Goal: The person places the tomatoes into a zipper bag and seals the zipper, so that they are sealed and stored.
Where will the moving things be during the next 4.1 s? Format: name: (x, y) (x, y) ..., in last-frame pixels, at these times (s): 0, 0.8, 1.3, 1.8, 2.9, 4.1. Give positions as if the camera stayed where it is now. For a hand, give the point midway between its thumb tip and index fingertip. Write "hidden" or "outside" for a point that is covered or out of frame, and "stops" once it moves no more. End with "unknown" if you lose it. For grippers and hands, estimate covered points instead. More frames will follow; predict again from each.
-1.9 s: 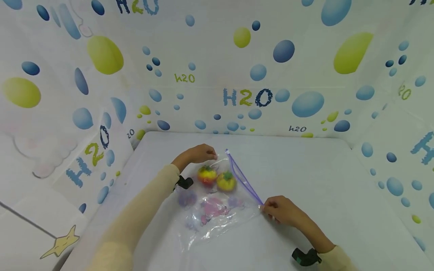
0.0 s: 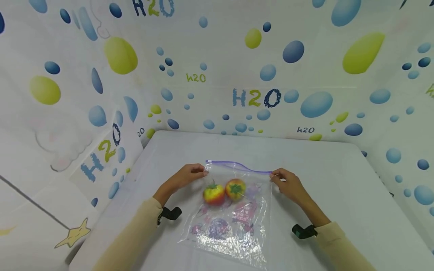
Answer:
left hand: (202, 174) (200, 170) (199, 168) (200, 168) (204, 162) (204, 163)
right hand: (265, 175) (262, 179) (265, 176) (265, 177) (254, 170) (203, 163)

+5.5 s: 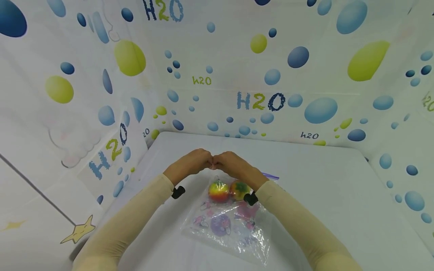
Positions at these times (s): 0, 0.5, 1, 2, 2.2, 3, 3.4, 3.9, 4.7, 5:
left hand: (208, 167) (208, 167) (206, 167) (201, 168) (200, 167) (196, 168) stops
right hand: (207, 168) (208, 168) (212, 168) (224, 169) (227, 170) (238, 170) (239, 171) (238, 170) (236, 172) (240, 170)

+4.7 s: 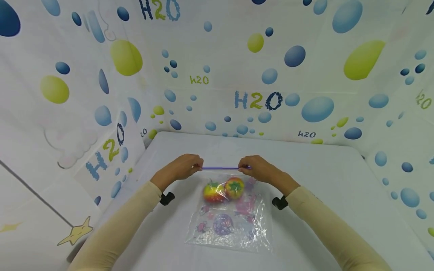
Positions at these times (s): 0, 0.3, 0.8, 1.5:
right hand: (234, 171) (238, 169) (247, 168) (253, 168)

